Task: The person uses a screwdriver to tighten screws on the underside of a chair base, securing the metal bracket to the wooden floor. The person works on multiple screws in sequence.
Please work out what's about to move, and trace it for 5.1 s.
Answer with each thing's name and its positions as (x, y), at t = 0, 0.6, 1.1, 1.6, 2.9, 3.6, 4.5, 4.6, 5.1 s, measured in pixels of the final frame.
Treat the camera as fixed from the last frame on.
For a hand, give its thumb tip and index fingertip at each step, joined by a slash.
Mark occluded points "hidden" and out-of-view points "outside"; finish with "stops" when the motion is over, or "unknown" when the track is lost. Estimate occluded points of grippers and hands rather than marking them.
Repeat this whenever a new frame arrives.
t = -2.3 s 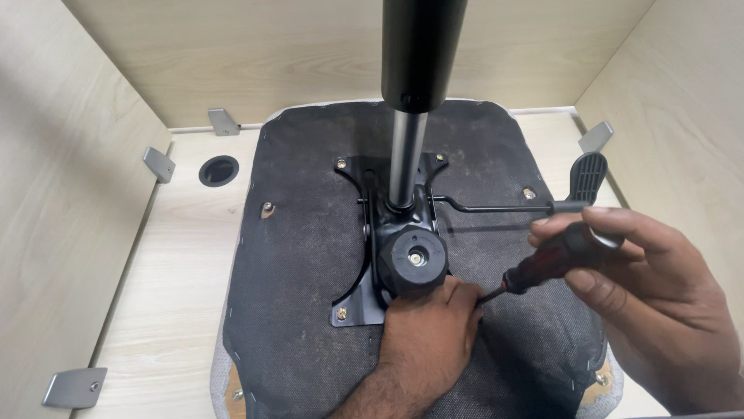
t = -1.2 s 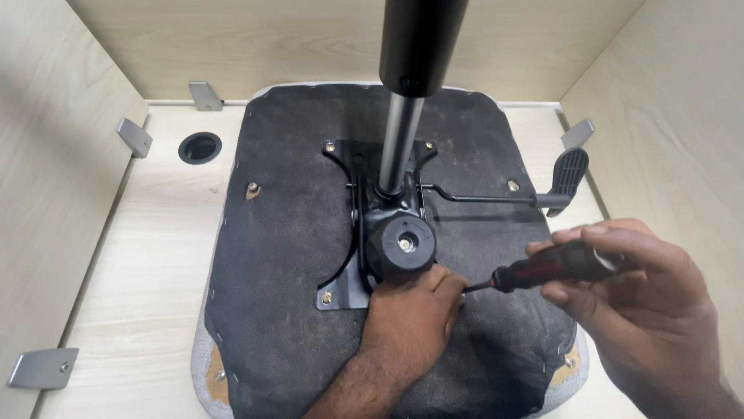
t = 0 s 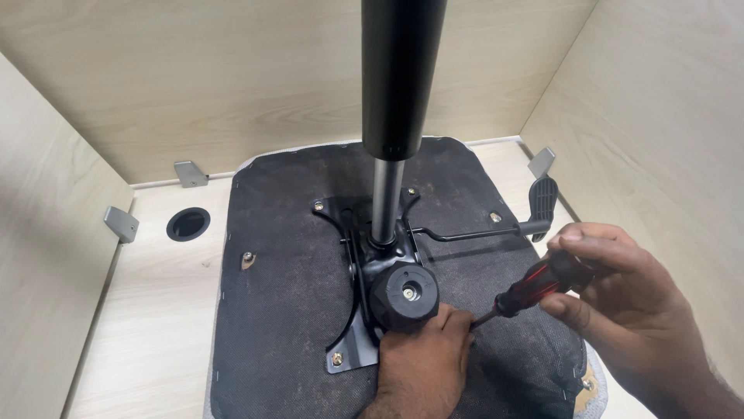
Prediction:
right hand: (551, 307)/(557, 247) (561, 305)/(561, 245) (574, 301)/(575, 232) (548, 307)/(561, 241) (567, 302)/(568, 248) (564, 303)/(564, 247) (559, 305)/(560, 243) (564, 306)/(564, 247) (552, 313)/(560, 243)

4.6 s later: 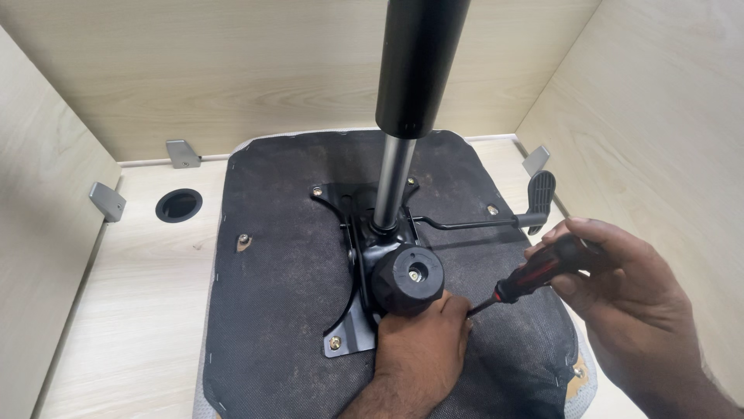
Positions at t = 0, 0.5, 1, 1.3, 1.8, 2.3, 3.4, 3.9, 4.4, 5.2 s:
right hand: (565, 289)/(569, 230) (553, 295)/(565, 227) (569, 281)/(566, 225) (559, 283)/(564, 223) (554, 286)/(556, 229) (553, 290)/(557, 230) (539, 293)/(558, 226) (542, 286)/(565, 221) (556, 289)/(563, 235) (553, 295)/(571, 234)

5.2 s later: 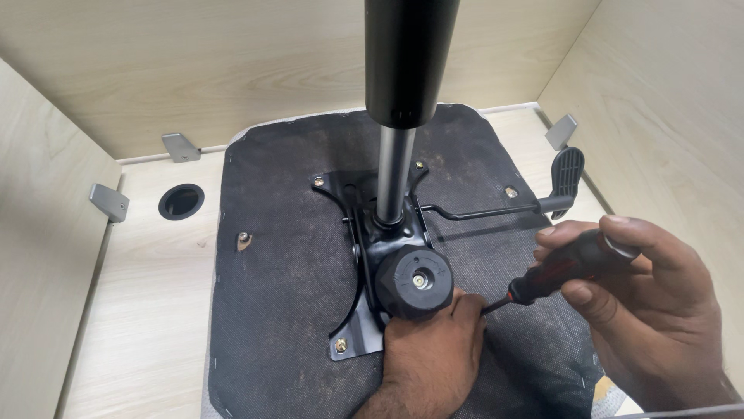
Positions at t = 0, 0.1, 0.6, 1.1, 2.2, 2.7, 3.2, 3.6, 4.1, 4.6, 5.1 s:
red and black screwdriver: (549, 276) (548, 275) (559, 282) (547, 284) (553, 279) (552, 279) (555, 275) (556, 275) (559, 278) stops
right hand: (576, 293)/(599, 223) (581, 291)/(598, 223) (605, 299)/(624, 239) (593, 309)/(601, 248) (594, 297)/(601, 237) (585, 307)/(592, 233) (615, 291)/(618, 219) (580, 301)/(603, 229) (601, 303)/(610, 233) (588, 306)/(628, 220) (595, 301)/(615, 222)

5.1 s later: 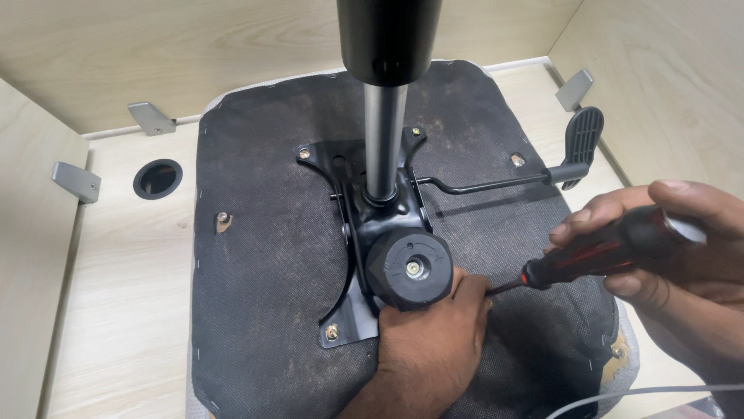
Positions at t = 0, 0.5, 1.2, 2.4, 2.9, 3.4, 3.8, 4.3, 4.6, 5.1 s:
red and black screwdriver: (575, 260) (571, 258) (575, 262) (564, 256) (560, 258) (562, 252) (560, 254) (564, 252) (561, 253) (568, 249)
right hand: (613, 282)/(646, 192) (603, 293)/(643, 190) (605, 291)/(642, 204) (596, 280)/(606, 194) (585, 292)/(610, 200) (595, 276)/(623, 194) (584, 289)/(621, 190) (587, 279)/(625, 193) (604, 276)/(621, 196) (587, 275)/(633, 191)

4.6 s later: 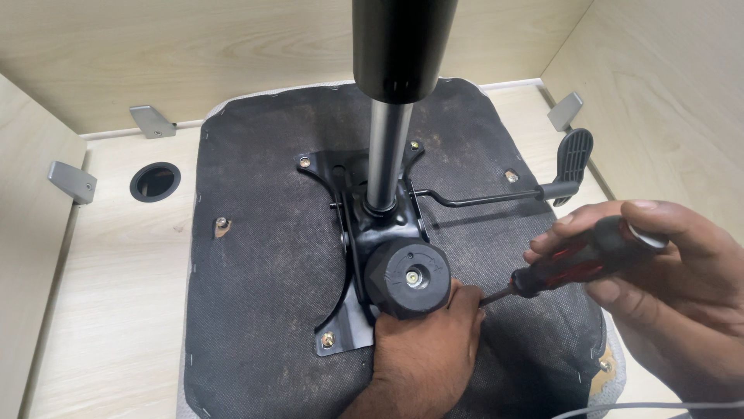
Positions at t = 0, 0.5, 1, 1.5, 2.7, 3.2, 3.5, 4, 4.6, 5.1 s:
red and black screwdriver: (560, 268) (567, 264) (565, 262) (560, 271) (540, 263) (546, 266) (546, 270) (557, 276) (561, 282) (567, 279)
left hand: (481, 318)/(466, 299) (480, 317)/(464, 300) (483, 320)/(468, 297) (482, 312)/(467, 291) (476, 312)/(460, 290) (477, 312)/(460, 292) (478, 311)/(464, 290) (480, 312)/(463, 292) (471, 340)/(460, 291) (462, 352)/(470, 268)
right hand: (601, 292)/(620, 215) (584, 290)/(632, 210) (577, 293)/(626, 209) (600, 289)/(613, 222) (579, 284)/(591, 210) (577, 287)/(602, 213) (539, 304)/(601, 216) (588, 294)/(617, 227) (600, 298)/(628, 235) (614, 290)/(639, 225)

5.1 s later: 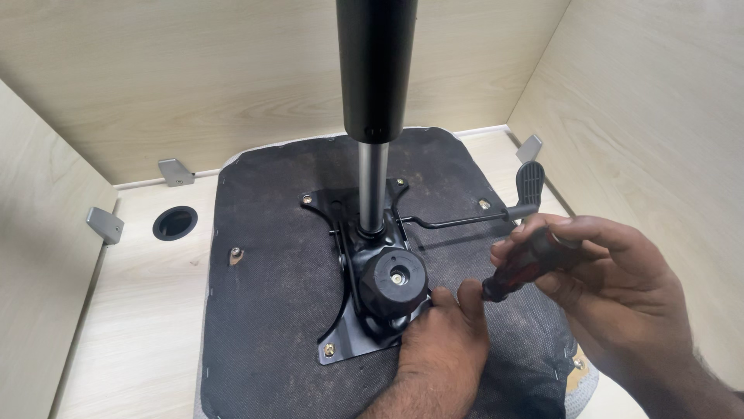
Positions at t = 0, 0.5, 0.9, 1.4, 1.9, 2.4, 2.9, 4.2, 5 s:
red and black screwdriver: (511, 275) (515, 275) (522, 271) (574, 254) (612, 291) (590, 302) (626, 329) (612, 323) (538, 257)
brass screw: hidden hidden hidden hidden hidden (541, 309) (572, 326) (572, 303) (511, 300)
left hand: (449, 362)/(451, 285) (455, 363)/(455, 290) (445, 357)/(461, 283) (470, 351)/(462, 314) (471, 350)/(466, 306) (552, 311)/(548, 294) (598, 325)/(588, 299) (572, 366)/(561, 340) (319, 347)/(314, 334)
right hand: (549, 282)/(551, 228) (553, 284)/(558, 229) (563, 281)/(572, 223) (621, 247)/(639, 186) (593, 248)/(597, 204) (557, 307)/(560, 273) (592, 334)/(604, 302) (576, 315)/(595, 292) (547, 222)/(532, 160)

